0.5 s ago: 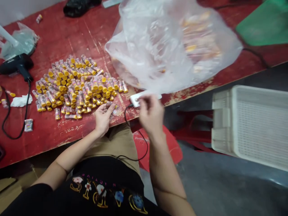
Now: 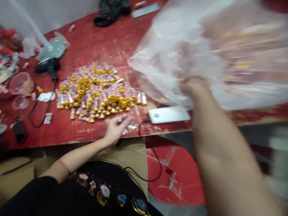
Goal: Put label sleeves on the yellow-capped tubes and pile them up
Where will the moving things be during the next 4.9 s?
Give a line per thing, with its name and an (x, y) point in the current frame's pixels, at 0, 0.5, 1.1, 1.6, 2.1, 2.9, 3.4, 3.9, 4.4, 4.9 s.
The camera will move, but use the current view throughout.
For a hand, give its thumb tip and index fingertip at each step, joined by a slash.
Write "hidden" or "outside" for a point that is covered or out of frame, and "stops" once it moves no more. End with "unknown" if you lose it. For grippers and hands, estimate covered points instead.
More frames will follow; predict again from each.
large clear plastic bag of tubes: (212, 54) (212, 54) (212, 54) (212, 54) (212, 54) (209, 51) (235, 38) stops
a few clear printed label sleeves: (128, 124) (122, 125) (133, 130) (128, 132) (119, 125) (119, 121) (137, 123) (137, 117) (139, 128) (131, 129)
yellow-capped tube: hidden (195, 109) (160, 141) (141, 139) (129, 126) hidden hidden hidden hidden hidden
yellow-capped tube: hidden hidden hidden hidden hidden hidden hidden hidden (167, 136) (139, 141)
left hand: (136, 119)/(134, 121) (123, 119)/(122, 122) (135, 123)/(132, 129) (140, 130)/(137, 127) (128, 122)/(127, 117) (120, 121)/(118, 115) (139, 120)/(134, 122) (134, 112)/(131, 114) (135, 125)/(133, 126) (136, 136)/(134, 124)

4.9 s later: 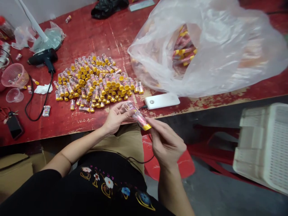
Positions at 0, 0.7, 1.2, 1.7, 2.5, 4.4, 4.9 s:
white power bank: (162, 101) (162, 101) (159, 105) (165, 126) (173, 152) stops
large clear plastic bag of tubes: (205, 48) (205, 48) (205, 48) (205, 48) (213, 23) (243, 25) (192, 35)
yellow-capped tube: (140, 118) (82, 87) hidden hidden hidden hidden hidden
left hand: (137, 112)/(133, 106) (94, 88)/(84, 76) (87, 88)/(83, 73) (85, 88)/(82, 80) (156, 62)/(164, 59) (151, 58)/(159, 41) (147, 31)/(142, 35)
right hand: (148, 129)/(150, 119) (154, 118)/(154, 109) (159, 111)/(157, 104) unknown

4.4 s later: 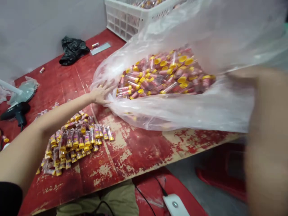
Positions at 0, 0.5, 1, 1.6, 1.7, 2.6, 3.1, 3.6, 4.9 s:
large clear plastic bag of tubes: (180, 75) (137, 93) (178, 80) stops
thick stack of label sleeves: outside outside outside (15, 208) outside outside outside outside outside
left hand: (113, 104)/(116, 87) (82, 104)/(88, 98) outside (20, 195)/(32, 192) (21, 203)/(37, 197) outside/(98, 208) outside/(81, 208) outside outside

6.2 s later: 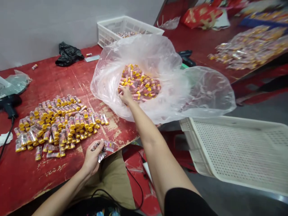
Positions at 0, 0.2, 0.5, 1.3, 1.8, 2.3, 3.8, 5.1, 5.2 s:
thick stack of label sleeves: (100, 151) (98, 146) (89, 145) (91, 167) (92, 170) (93, 169) (108, 176) (97, 151) (96, 151)
yellow-capped tube: hidden (122, 93) (128, 124) (116, 179) (130, 186) (125, 186) (120, 179) hidden hidden
left hand: (105, 141)/(103, 142) (103, 137)/(102, 140) (94, 137)/(95, 141) (97, 162)/(99, 163) (99, 167)/(101, 168) (103, 169)/(103, 168) (122, 184)/(121, 163) (102, 144)/(100, 144) (102, 144)/(99, 144)
right hand: (120, 93)/(118, 91) (119, 93)/(118, 94) (129, 124)/(132, 120) (124, 188)/(124, 185) (133, 195)/(139, 186) (130, 196)/(135, 190) (123, 184)/(126, 182) (127, 103)/(134, 105) (131, 112)/(133, 112)

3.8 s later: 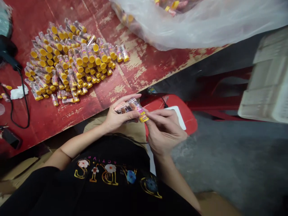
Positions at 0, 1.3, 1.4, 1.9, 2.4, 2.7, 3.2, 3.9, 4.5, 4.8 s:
thick stack of label sleeves: (123, 109) (109, 91) (108, 91) (125, 93) (134, 103) (125, 106) (123, 106) (129, 102) (145, 104) (132, 107)
yellow-capped tube: hidden hidden outside (147, 85) (211, 106) (172, 103) (155, 112) (156, 108) (172, 115) (153, 113)
left hand: (142, 112)/(140, 96) (115, 82)/(112, 83) (114, 81)/(111, 83) (139, 87)/(131, 86) (141, 84)/(136, 93) (133, 90)/(131, 98) (134, 94)/(129, 98) (140, 88)/(137, 92) (165, 95)/(155, 94) (153, 102)/(144, 95)
right hand: (142, 115)/(147, 111) (163, 0)/outside (171, 10)/(176, 8) (138, 86)/(139, 88) (209, 105)/(196, 88) (177, 107)/(181, 94) (149, 118)/(164, 110) (155, 116)/(165, 105) (170, 126)/(177, 117) (154, 126)/(162, 116)

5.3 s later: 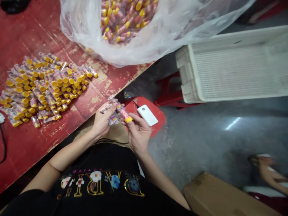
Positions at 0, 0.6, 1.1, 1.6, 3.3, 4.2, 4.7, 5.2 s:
thick stack of label sleeves: (110, 113) (114, 116) (84, 121) (33, 130) (82, 106) (88, 111) (89, 111) (95, 114)
yellow-capped tube: (124, 113) (123, 110) (91, 112) (38, 124) hidden hidden hidden hidden
yellow-capped tube: hidden hidden hidden hidden (110, 66) (114, 105) (112, 108) (119, 112)
left hand: (119, 103)/(116, 103) (124, 108)/(118, 107) (89, 112)/(91, 110) (40, 123)/(41, 127) (85, 94)/(84, 97) (91, 98)/(90, 104) (94, 100)/(92, 105) (98, 101)/(97, 107)
right hand: (127, 121)/(128, 112) (126, 116)/(126, 110) (97, 116)/(97, 112) (90, 122)/(88, 117) (98, 78)/(101, 75) (116, 102)/(111, 98) (115, 110)/(118, 103) (121, 115)/(123, 108)

